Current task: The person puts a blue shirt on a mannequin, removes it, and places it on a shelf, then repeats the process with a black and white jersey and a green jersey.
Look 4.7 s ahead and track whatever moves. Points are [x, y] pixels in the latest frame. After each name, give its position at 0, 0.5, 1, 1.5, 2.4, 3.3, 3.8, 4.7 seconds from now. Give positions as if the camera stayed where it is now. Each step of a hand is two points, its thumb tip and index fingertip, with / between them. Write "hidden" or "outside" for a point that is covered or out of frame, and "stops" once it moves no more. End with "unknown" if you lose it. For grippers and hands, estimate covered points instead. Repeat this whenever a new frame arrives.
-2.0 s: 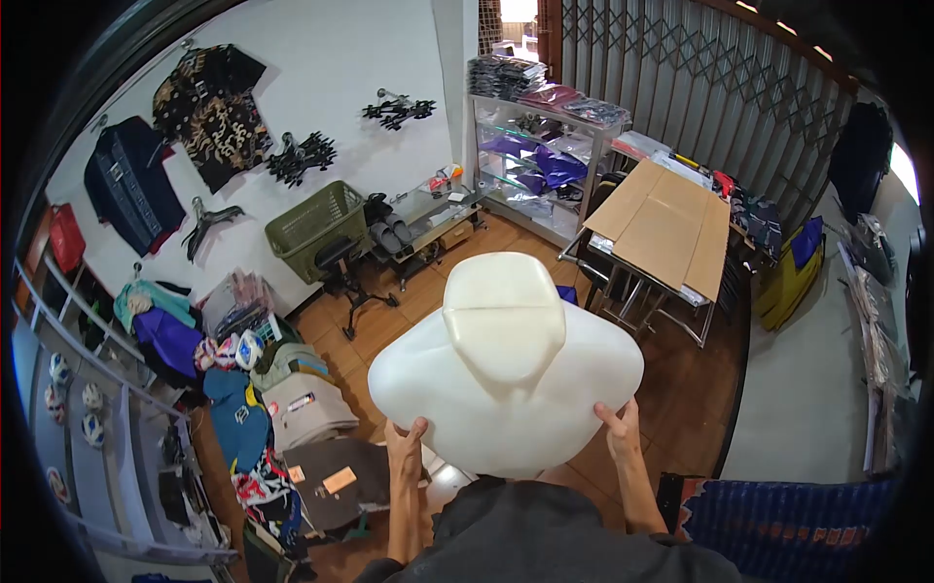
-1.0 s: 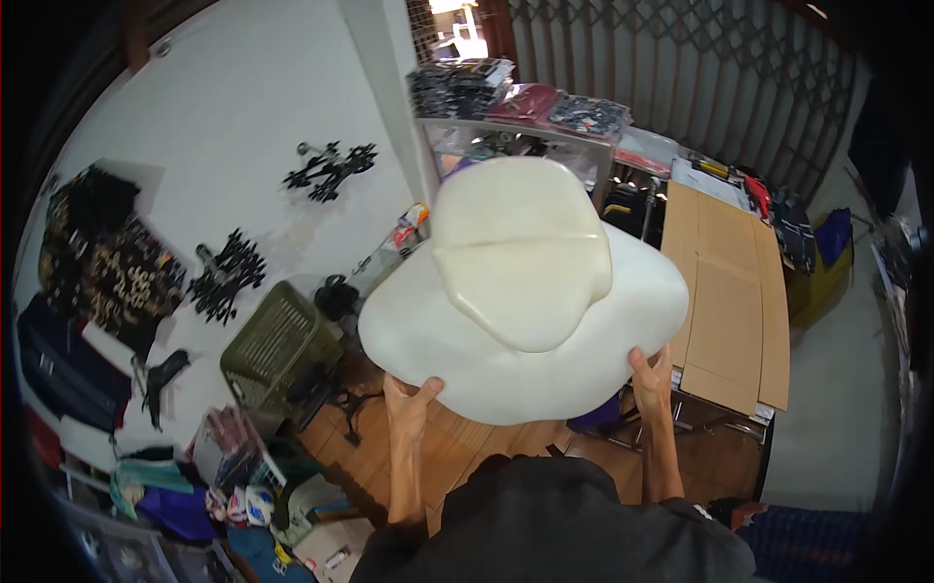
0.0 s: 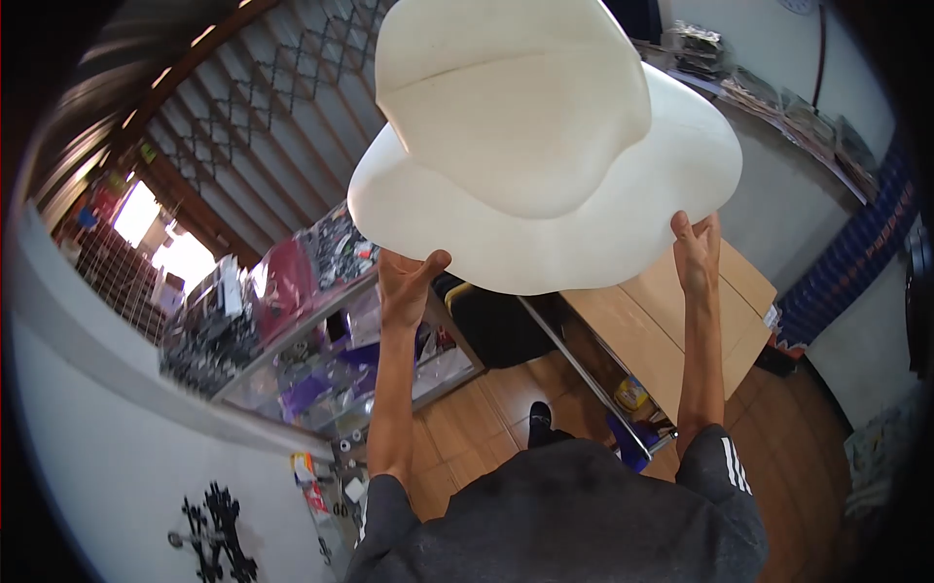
white mannequin torso: [540, 211] [549, 127] [567, 107] stops
left hand: [447, 254]/[418, 209] [466, 126]/[452, 113] [493, 79]/[495, 79] [478, 105]/[477, 101] [578, 439]/[590, 430] outside outside outside
right hand: [677, 213]/[678, 180] [626, 106]/[635, 102] [619, 84]/[627, 90] [628, 128]/[644, 132] [577, 513]/[581, 511] outside outside unknown

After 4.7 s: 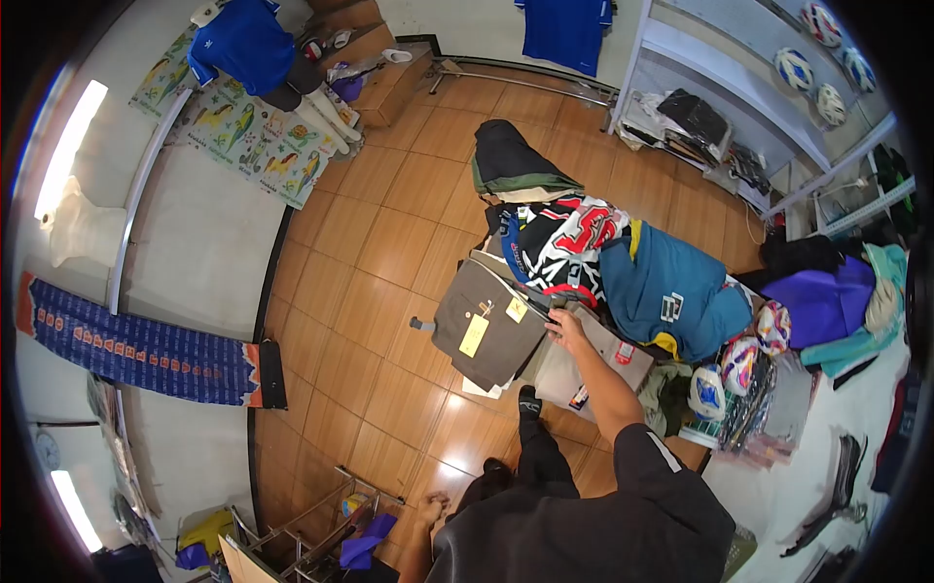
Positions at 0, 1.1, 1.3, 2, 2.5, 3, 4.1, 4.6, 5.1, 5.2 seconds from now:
black and white 05 jersey: [569, 245] [582, 246] [591, 250] [460, 423] [335, 565] [279, 565] outside outside outside outside
left hand: [444, 491]/[444, 493] [450, 459]/[447, 459] [474, 432]/[471, 427] [375, 442]/[391, 426] outside/[290, 578] [304, 582]/[299, 581] outside outside outside unknown
right hand: [551, 309]/[551, 310] [567, 300]/[573, 303] [575, 319]/[578, 322] [429, 498]/[435, 499] outside/[286, 580] outside [166, 550]/[168, 547] outside outside/[240, 581] outside/[240, 582]

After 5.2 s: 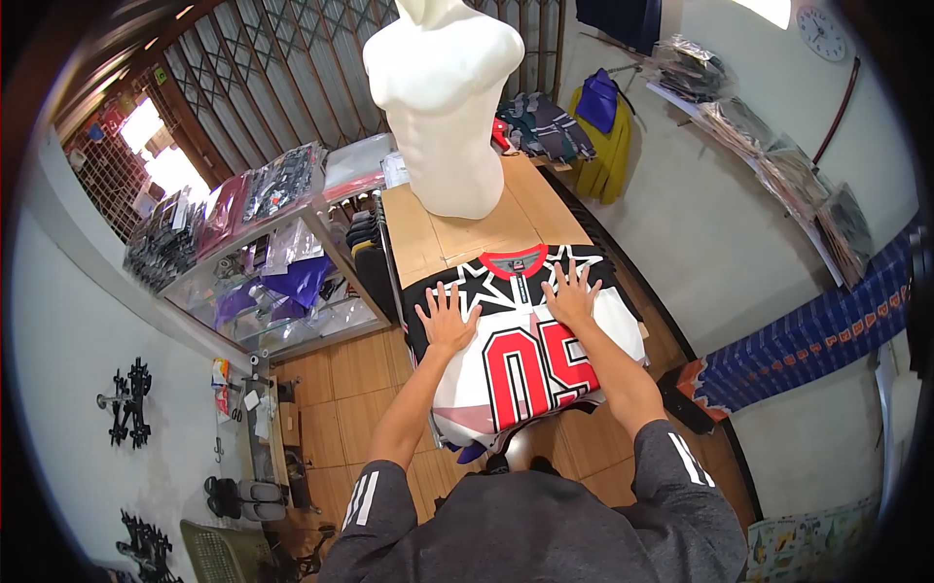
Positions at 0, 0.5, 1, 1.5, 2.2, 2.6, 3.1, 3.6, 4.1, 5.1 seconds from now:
black and white 05 jersey: [522, 347] [532, 345] [529, 347] [530, 351] [546, 347] [537, 338] [537, 334] [550, 337] [550, 347] [259, 457]
right hand: [546, 286]/[561, 264] [591, 300]/[601, 276] [613, 402]/[621, 387] [605, 421]/[604, 414] [663, 325]/[644, 319] [583, 367]/[584, 343] [582, 367]/[582, 343] [580, 405]/[574, 395] [614, 451]/[618, 437] [352, 347]/[354, 331]

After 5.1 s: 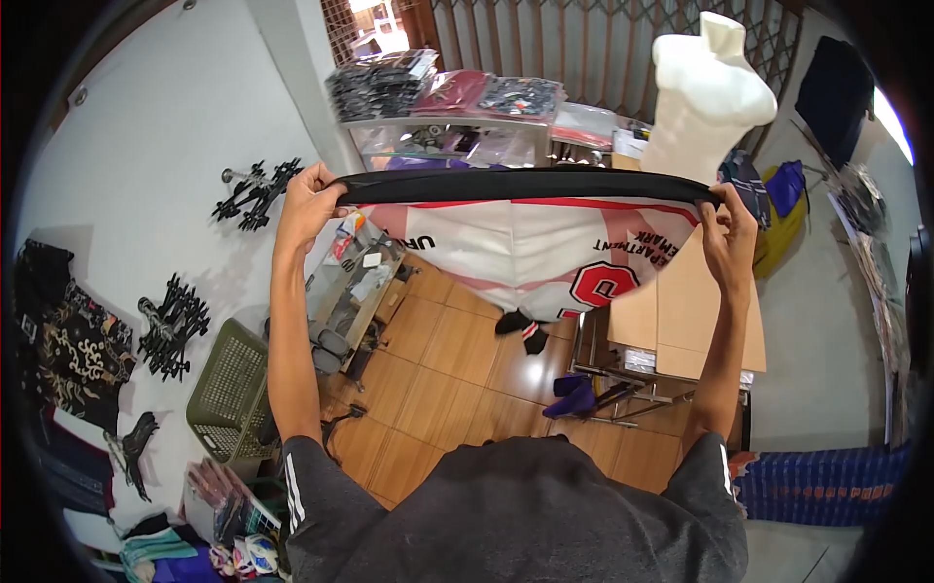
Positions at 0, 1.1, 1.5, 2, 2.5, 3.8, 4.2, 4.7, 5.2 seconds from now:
black and white 05 jersey: [533, 245] [485, 118] [515, 92] [582, 73] [677, 62] [717, 77] [711, 80] [717, 95] [699, 65]
left hand: [343, 184]/[336, 190] [492, 108]/[499, 94] [513, 84]/[526, 80] [577, 55]/[592, 57] [661, 26]/[670, 26] [713, 15]/[716, 22] [710, 17]/[716, 28] [716, 38]/[714, 41] [668, 39]/[671, 28]
right hand: [704, 202]/[707, 196] [493, 86]/[505, 90] [554, 72]/[550, 72] [641, 56]/[642, 59] [733, 41]/[733, 40] [754, 38]/[753, 43] [751, 34]/[755, 49] [764, 69]/[770, 76] [732, 20]/[741, 22]

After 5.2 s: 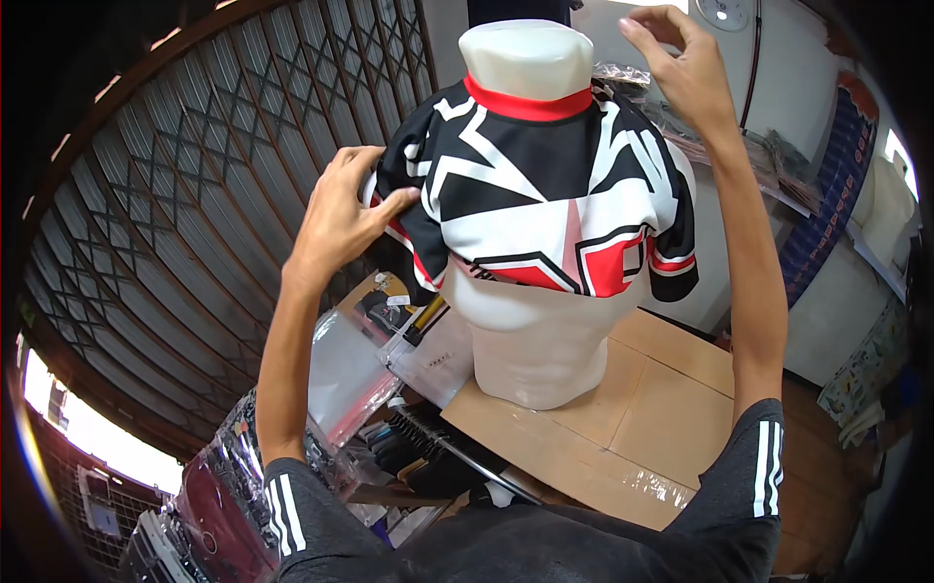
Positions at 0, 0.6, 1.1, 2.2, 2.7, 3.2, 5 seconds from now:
black and white 05 jersey: [533, 204] [526, 164] [540, 168] [530, 198] [573, 203] [530, 166] hidden
left hand: [408, 193]/[385, 149] [319, 76]/[353, 76] [402, 106]/[416, 118] [384, 257]/[383, 266] [624, 178]/[614, 51] [631, 23]/[611, 25] unknown
right hand: [631, 28]/[630, 22] [441, 34]/[429, 8] [466, 45]/[472, 30] [502, 149]/outside [701, 108]/[688, 102] [646, 104]/[645, 105] unknown

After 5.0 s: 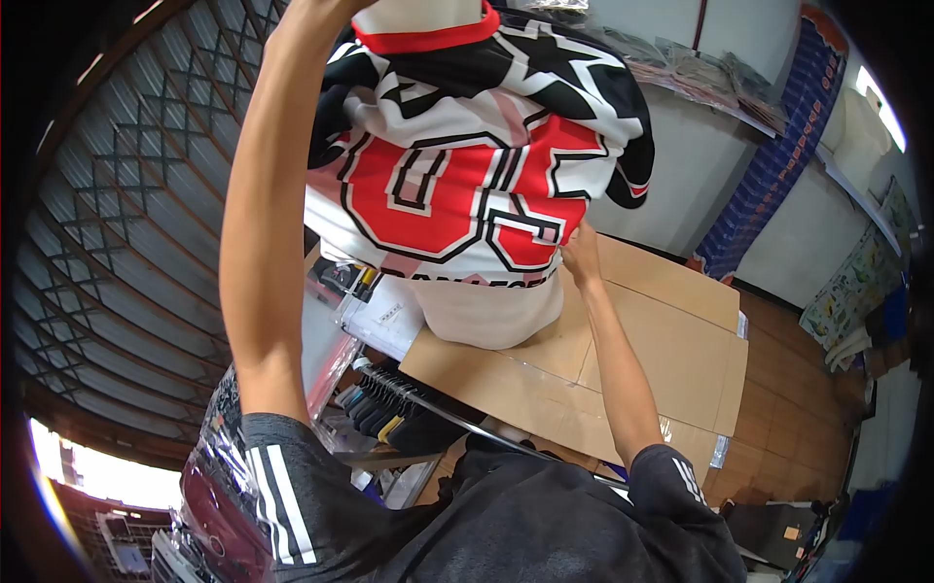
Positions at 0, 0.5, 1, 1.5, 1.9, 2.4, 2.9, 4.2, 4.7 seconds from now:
white mannequin torso: [482, 219] [482, 219] [482, 219] [482, 219] [482, 219] [482, 219] [475, 196] [849, 481] [842, 511]
black and white 05 jersey: hidden [456, 162] [466, 195] [473, 203] [473, 203] [465, 200] [465, 196] hidden hidden

